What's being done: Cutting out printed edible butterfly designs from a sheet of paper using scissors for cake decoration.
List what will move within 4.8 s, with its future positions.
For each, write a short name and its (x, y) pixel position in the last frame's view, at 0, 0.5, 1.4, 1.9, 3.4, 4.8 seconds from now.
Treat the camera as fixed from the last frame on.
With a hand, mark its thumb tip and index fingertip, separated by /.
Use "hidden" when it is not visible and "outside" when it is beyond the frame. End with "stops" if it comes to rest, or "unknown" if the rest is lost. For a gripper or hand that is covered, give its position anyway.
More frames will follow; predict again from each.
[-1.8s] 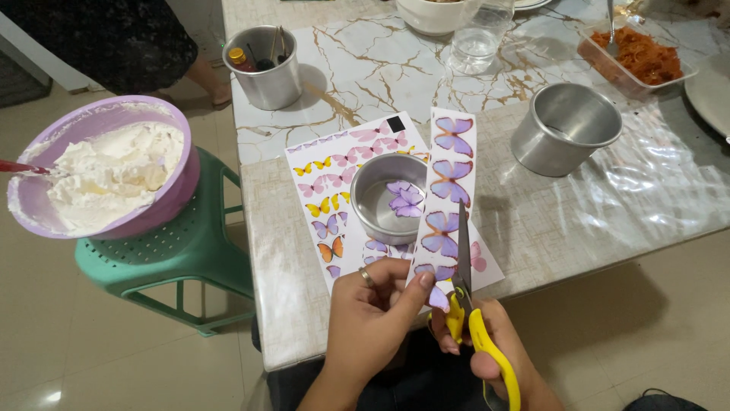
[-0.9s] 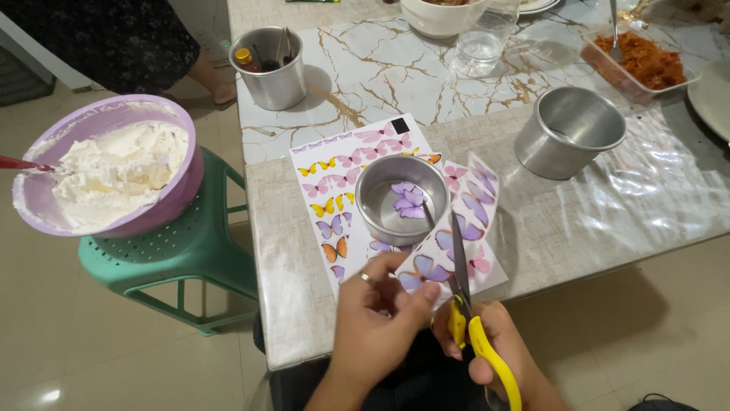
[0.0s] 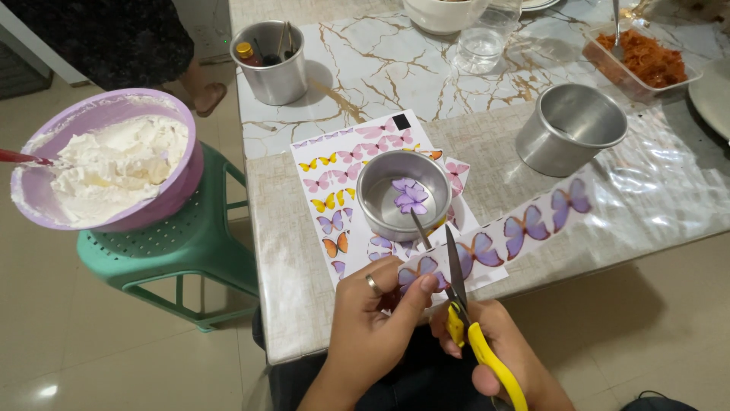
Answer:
paper strip of purple butterflies: (502, 240) (497, 259) (481, 250) (488, 246) (472, 256) (487, 254)
left hand: (430, 280)/(426, 292) (431, 284)/(412, 304) (423, 275)/(406, 300) (425, 277)/(425, 289) (429, 279)/(427, 292) (431, 286)/(431, 303)
right hand: (499, 373)/(445, 338) (510, 377)/(445, 337) (510, 358)/(436, 337) (516, 352)/(432, 323) (506, 362)/(455, 344) (502, 366)/(440, 336)

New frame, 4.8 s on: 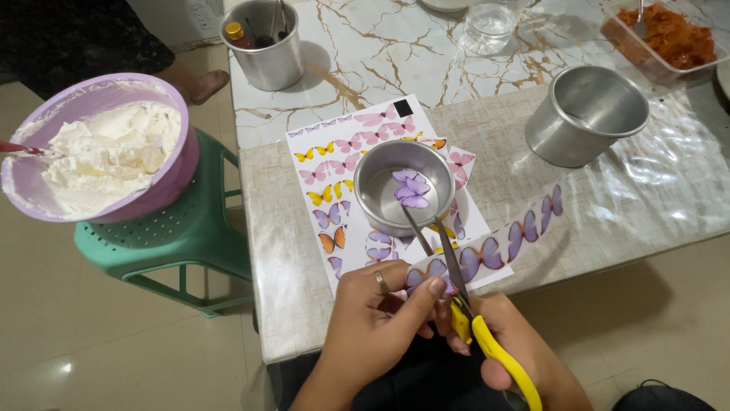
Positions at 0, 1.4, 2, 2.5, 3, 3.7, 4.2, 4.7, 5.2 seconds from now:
yellow-handled scissors: (462, 301) (458, 301) (460, 301) (456, 305) (455, 303) (465, 321) stops
paper strip of purple butterflies: (500, 249) (516, 296) (528, 310) (528, 319) (506, 288) (475, 230) (449, 221) (442, 217) (449, 227)
purple butterfly cutout: (427, 276) (425, 274) (425, 276) (422, 278) (426, 280) (450, 308) (448, 305) (452, 309) (451, 310)
left hand: (438, 283)/(439, 300) (429, 281)/(439, 280) (426, 287)/(427, 291) (420, 292)/(422, 288) (414, 277)/(411, 283) (435, 310)/(424, 336) (439, 307)/(425, 339) (441, 312)/(426, 343) (440, 313)/(419, 341)
right hand: (514, 370)/(446, 331) (494, 363)/(440, 311) (525, 379)/(437, 315) (506, 384)/(462, 340) (510, 378)/(458, 346) outside/(434, 361) unknown

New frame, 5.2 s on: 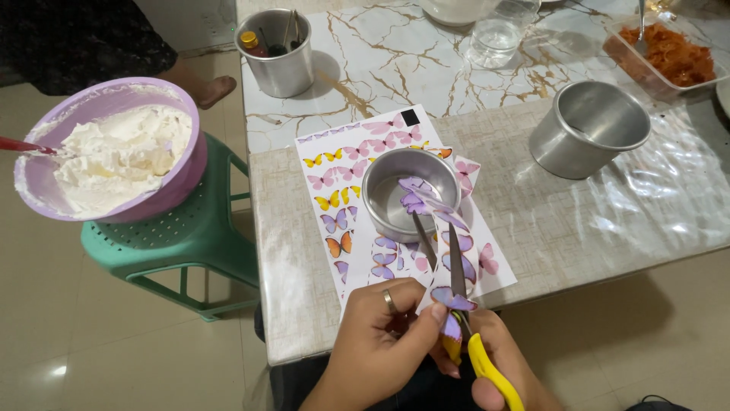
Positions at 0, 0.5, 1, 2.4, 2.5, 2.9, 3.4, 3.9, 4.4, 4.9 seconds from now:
paper strip of purple butterflies: (452, 228) (511, 259) (503, 262) (529, 284) (542, 308) (544, 315) (521, 272) (541, 303) (482, 278) (520, 282)
purple butterfly cutout: (453, 308) (440, 288) (447, 292) (439, 298) (437, 300) (436, 304) (440, 299) (435, 304) (442, 301) (438, 307)
left hand: (442, 311)/(422, 338) (426, 290)/(434, 292) (434, 294)/(441, 300) (425, 298)/(428, 301) (424, 299)/(428, 303) (423, 303)/(424, 313) (424, 301)/(428, 307) (422, 304)/(423, 312) (428, 303)/(431, 309) (423, 307)/(424, 316)
right hand: (501, 392)/(452, 352) (505, 388)/(437, 322) (501, 387)/(442, 321) (519, 390)/(451, 339) (491, 345)/(467, 339) (484, 350)/(457, 328) (511, 377)/(460, 342) (522, 390)/(459, 340) (511, 384)/(446, 333) (514, 388)/(439, 331)

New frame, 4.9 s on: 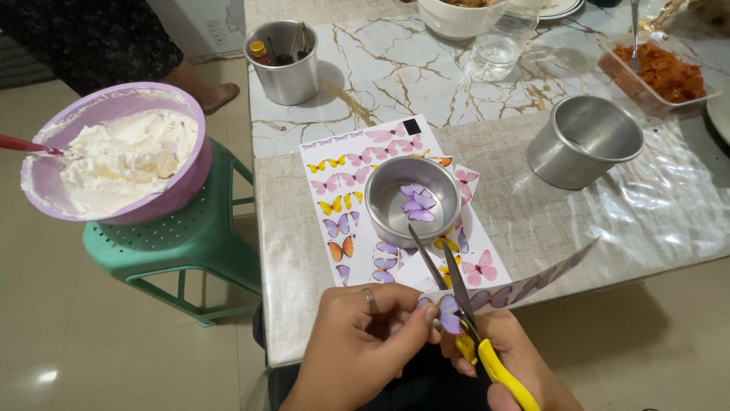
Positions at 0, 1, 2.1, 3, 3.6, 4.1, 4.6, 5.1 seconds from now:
yellow-handled scissors: (468, 324) (464, 310) (460, 313) (464, 304) stops
paper strip of purple butterflies: (522, 289) (524, 306) (487, 293) (486, 297) (492, 292) (467, 235) (469, 229) (475, 231)
purple butterfly cutout: (443, 312) (430, 288) (426, 293) (425, 270) (435, 273) (441, 268) stops
left hand: (428, 311)/(428, 321) (434, 295)/(442, 306) (431, 302)/(433, 322) (422, 274)/(421, 291) (431, 280)/(424, 286) (439, 286)/(433, 282) (440, 286)/(444, 287) (441, 291)/(441, 294)
right hand: (516, 393)/(441, 338) (471, 333)/(439, 320) (506, 387)/(445, 345) (510, 382)/(451, 345) (511, 381)/(450, 341) (517, 384)/(457, 346) (509, 386)/(451, 341) (510, 385)/(455, 346)

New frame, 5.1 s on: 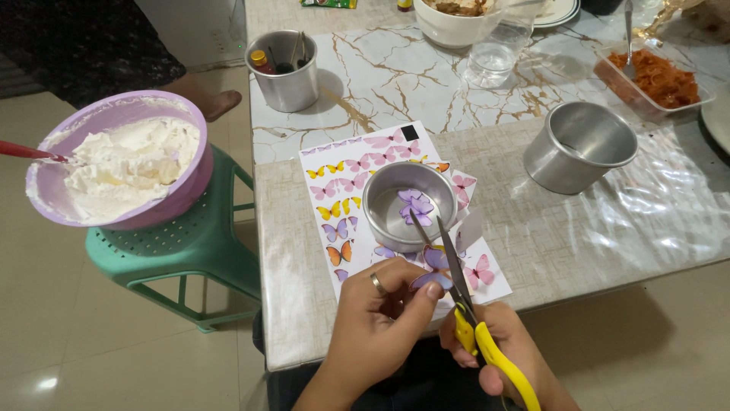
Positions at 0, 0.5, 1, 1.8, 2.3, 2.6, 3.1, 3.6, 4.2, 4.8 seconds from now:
yellow-handled scissors: (464, 306) (464, 309) (461, 309) (463, 311) (464, 315) (465, 315) (459, 315) (474, 314) (471, 320) (468, 315)
paper strip of purple butterflies: (468, 232) (475, 249) (468, 245) (452, 275) (454, 273) (455, 272) (457, 270) (477, 253) (471, 248) (472, 245)
purple butterfly cutout: (436, 271) (435, 281) (433, 280) (434, 279) (441, 287) (444, 286) (438, 290) (459, 297) (465, 300) (462, 293)
left hand: (435, 290)/(435, 294) (431, 299)/(426, 305) (427, 300)/(422, 304) (428, 280)/(422, 278) (434, 289)/(425, 286) (435, 290)/(425, 285) (428, 286)/(426, 287) (448, 300)/(444, 315) (451, 300)/(449, 312) (446, 287)/(446, 297)
right hand: (503, 384)/(451, 346) (512, 389)/(460, 347) (504, 392)/(466, 351) (513, 381)/(452, 348) (514, 380)/(438, 344) (516, 384)/(451, 347) (509, 384)/(436, 344) (526, 381)/(447, 328) (510, 372)/(451, 323) (496, 375)/(450, 317)

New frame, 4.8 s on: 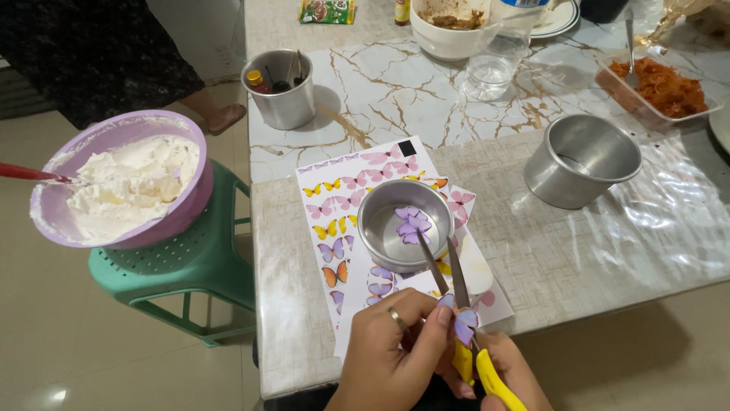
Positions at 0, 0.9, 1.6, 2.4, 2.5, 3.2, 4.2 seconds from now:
yellow-handled scissors: (470, 337) (469, 331) (467, 330) (459, 324) (459, 322) (530, 259) (545, 253)
paper strip of purple butterflies: (470, 268) (473, 261) (485, 287) (460, 283) (460, 281) (444, 276) (444, 276)
purple butterfly cutout: (460, 320) (456, 316) (443, 312) (416, 311) (414, 311) (390, 252) (394, 228)
left hand: (443, 313)/(444, 323) (442, 308)/(445, 307) (434, 312)/(431, 308) (412, 306)/(407, 313) (410, 305)/(404, 316) (391, 233)/(392, 217) (362, 389)/(362, 371)
right hand: (499, 403)/(452, 337) (493, 387)/(447, 341) (506, 410)/(447, 357) (482, 407)/(472, 360) (482, 406)/(473, 361) (564, 312)/(499, 302) (571, 300)/(502, 294)

